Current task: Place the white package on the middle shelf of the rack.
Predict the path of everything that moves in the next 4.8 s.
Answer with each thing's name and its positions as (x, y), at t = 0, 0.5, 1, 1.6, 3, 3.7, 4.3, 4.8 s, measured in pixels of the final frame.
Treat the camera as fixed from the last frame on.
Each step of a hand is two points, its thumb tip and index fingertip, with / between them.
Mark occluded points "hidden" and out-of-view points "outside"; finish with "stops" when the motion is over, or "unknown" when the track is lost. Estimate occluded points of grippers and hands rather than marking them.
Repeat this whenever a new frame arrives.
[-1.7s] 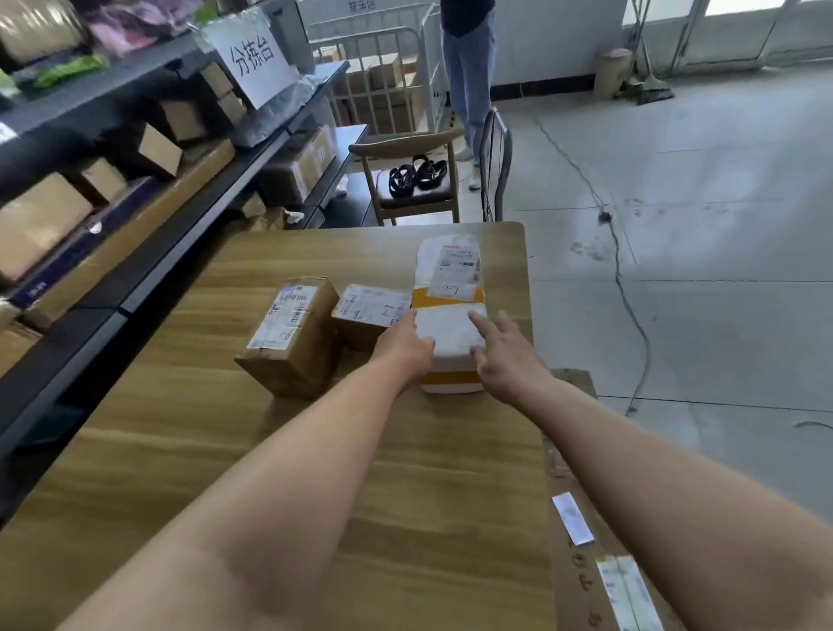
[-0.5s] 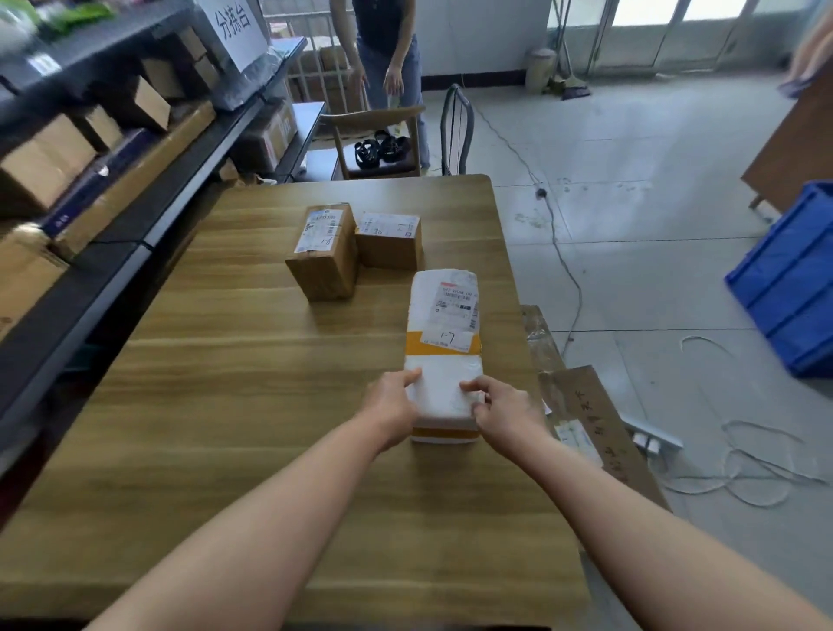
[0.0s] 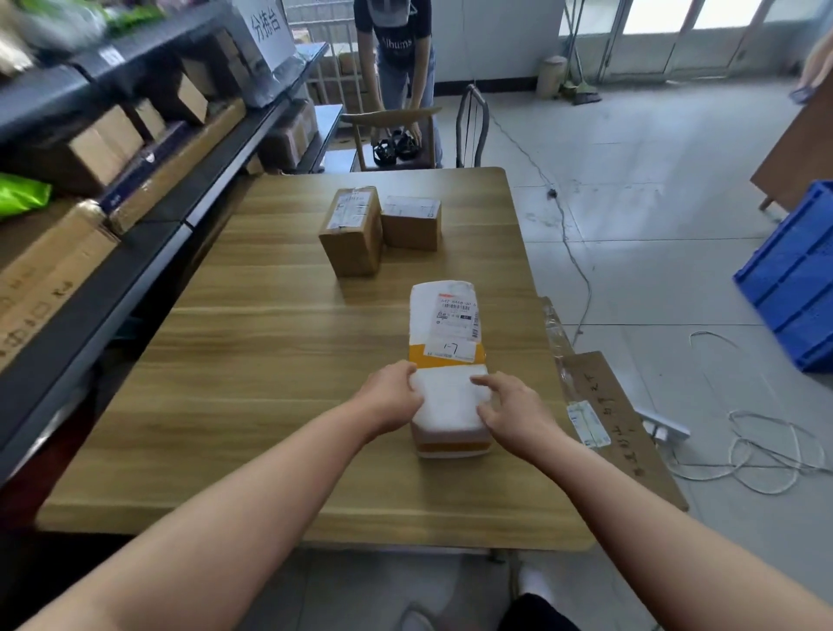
white foam package with orange tape: (448, 367) (447, 368) (405, 404) outside hidden hidden hidden hidden
left hand: (416, 393)/(415, 364) (440, 411)/(416, 361) (425, 456)/(378, 414) outside unknown
right hand: (483, 402)/(471, 374) (467, 395)/(477, 345) (445, 424)/(429, 369) outside/(285, 600) unknown

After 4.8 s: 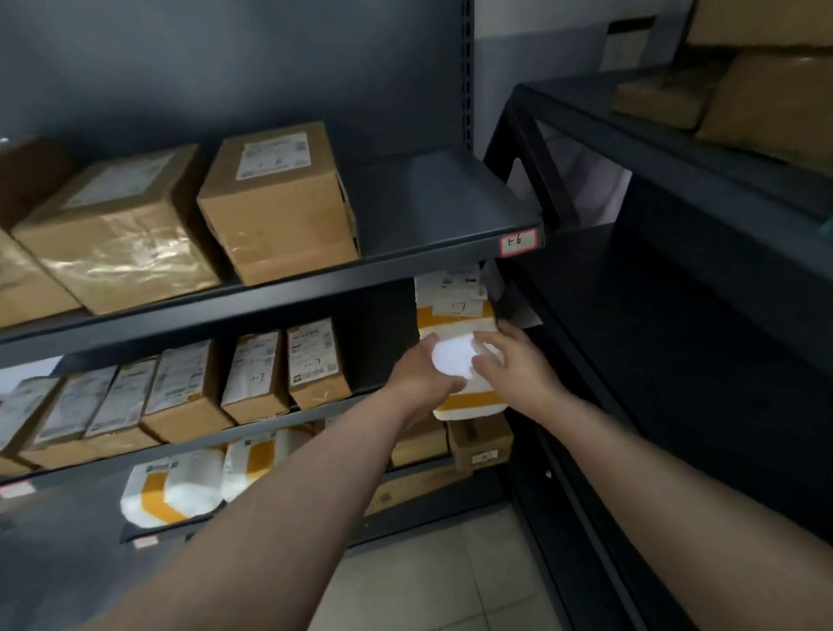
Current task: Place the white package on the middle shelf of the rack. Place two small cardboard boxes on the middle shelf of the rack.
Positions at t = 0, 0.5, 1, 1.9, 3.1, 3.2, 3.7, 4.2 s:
left hand: (462, 375)/(436, 328) (461, 344)/(437, 301) (450, 397)/(423, 356) outside unknown
right hand: (476, 354)/(476, 328) (481, 325)/(475, 304) (516, 382)/(520, 356) unknown

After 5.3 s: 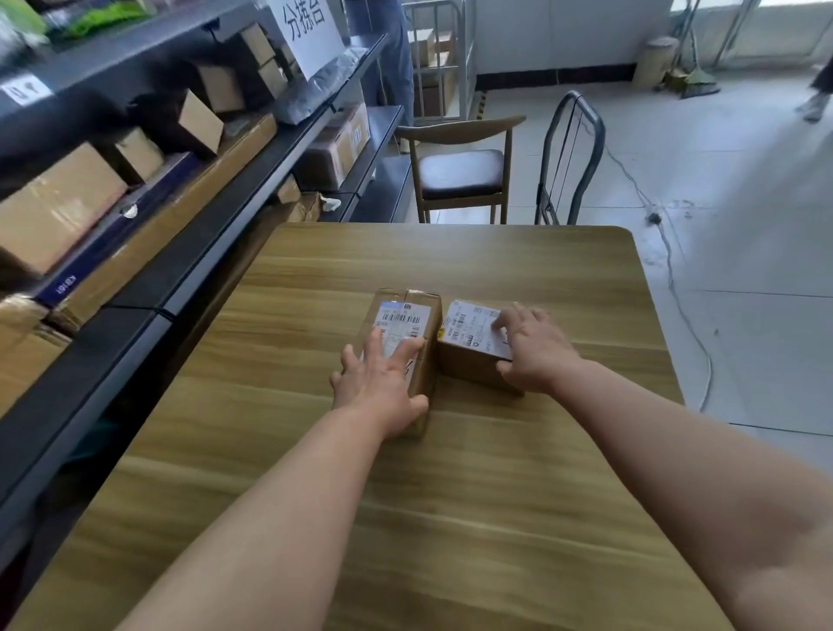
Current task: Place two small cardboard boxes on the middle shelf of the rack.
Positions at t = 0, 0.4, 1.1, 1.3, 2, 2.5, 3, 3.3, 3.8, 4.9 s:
tall narrow taped cardboard box: (397, 354) (402, 372) (370, 596) outside outside outside hidden hidden hidden hidden
small cardboard box marked 1-7: (479, 343) (485, 408) outside outside outside outside hidden hidden hidden hidden
left hand: (422, 397)/(418, 342) (423, 428)/(419, 367) outside/(390, 609) outside outside outside unknown
right hand: (495, 362)/(496, 320) (498, 455)/(495, 396) outside outside outside outside unknown

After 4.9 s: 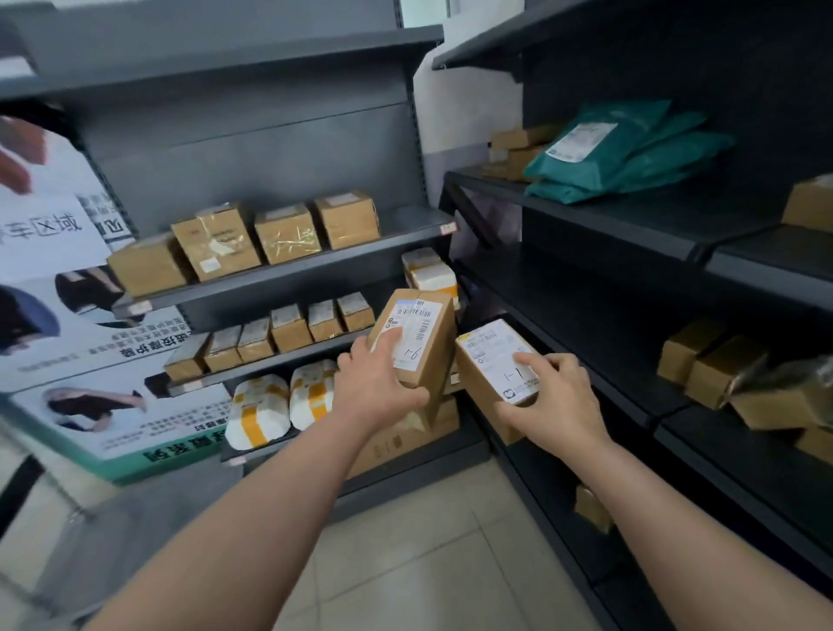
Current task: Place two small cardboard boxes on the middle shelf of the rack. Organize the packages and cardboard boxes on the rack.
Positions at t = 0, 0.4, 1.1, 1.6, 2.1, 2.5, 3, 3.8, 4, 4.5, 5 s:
tall narrow taped cardboard box: (413, 349) (409, 257) (401, 201) (401, 196) (393, 197) stops
small cardboard box marked 1-7: (496, 373) (462, 272) (461, 225) (445, 246) (394, 283) (390, 292) (383, 287) (380, 293) stops
left hand: (425, 391)/(395, 325) (416, 281)/(395, 235) (421, 197)/(399, 184) (400, 196)/(386, 175) (357, 271)/(362, 250) (343, 299)/(349, 286) (341, 300)/(343, 295) (309, 302)/(313, 292) (273, 309)/(276, 297) (212, 296)/(214, 279) (293, 237)/(298, 219)
right hand: (499, 399)/(519, 348) (459, 289)/(479, 255) (459, 238)/(473, 213) (445, 256)/(456, 232) (393, 296)/(406, 271) (385, 301)/(399, 280) (374, 300)/(389, 284) (349, 309)/(352, 295) (317, 311)/(321, 296) (263, 281)/(269, 261) (346, 240)/(349, 209)

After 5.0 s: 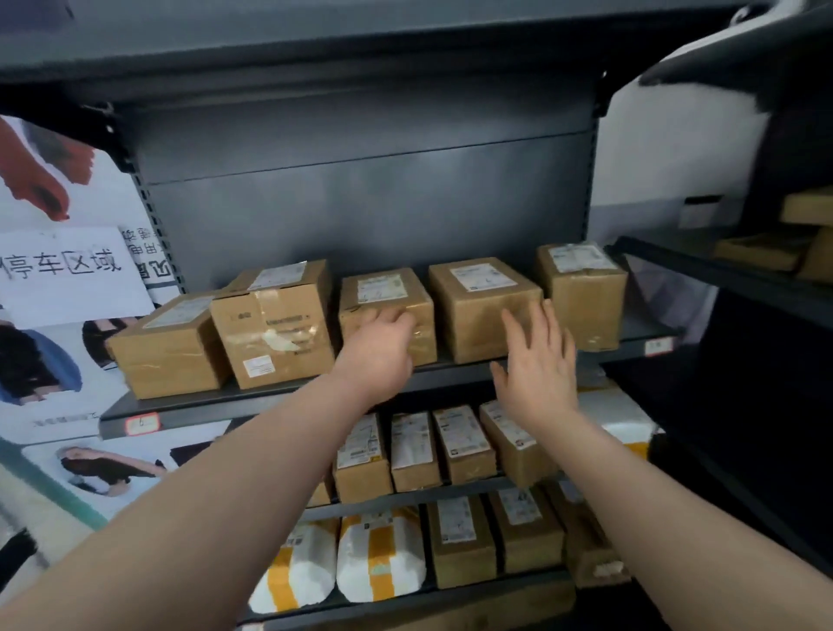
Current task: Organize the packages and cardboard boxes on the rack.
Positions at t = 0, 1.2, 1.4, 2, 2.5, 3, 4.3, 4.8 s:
white foam package with orange tape: (617, 419) (598, 410) (599, 415) (582, 413) (580, 410) (588, 412) (588, 412) hidden
small cardboard box marked 1-7: (515, 442) (534, 427) (524, 431) (516, 420) stops
left hand: (405, 350)/(417, 314) (551, 438)/(563, 422) (534, 452)/(537, 421) (512, 442)/(538, 408) (514, 452)/(533, 400) (382, 484)/(392, 424) (261, 508)/(270, 449) (246, 520)/(270, 462)
right hand: (495, 363)/(511, 308) (620, 445)/(605, 407) (621, 460)/(612, 410) (619, 455)/(591, 397) (614, 455)/(587, 392) (494, 484)/(465, 432) (345, 493)/(320, 452) (316, 500)/(302, 456)

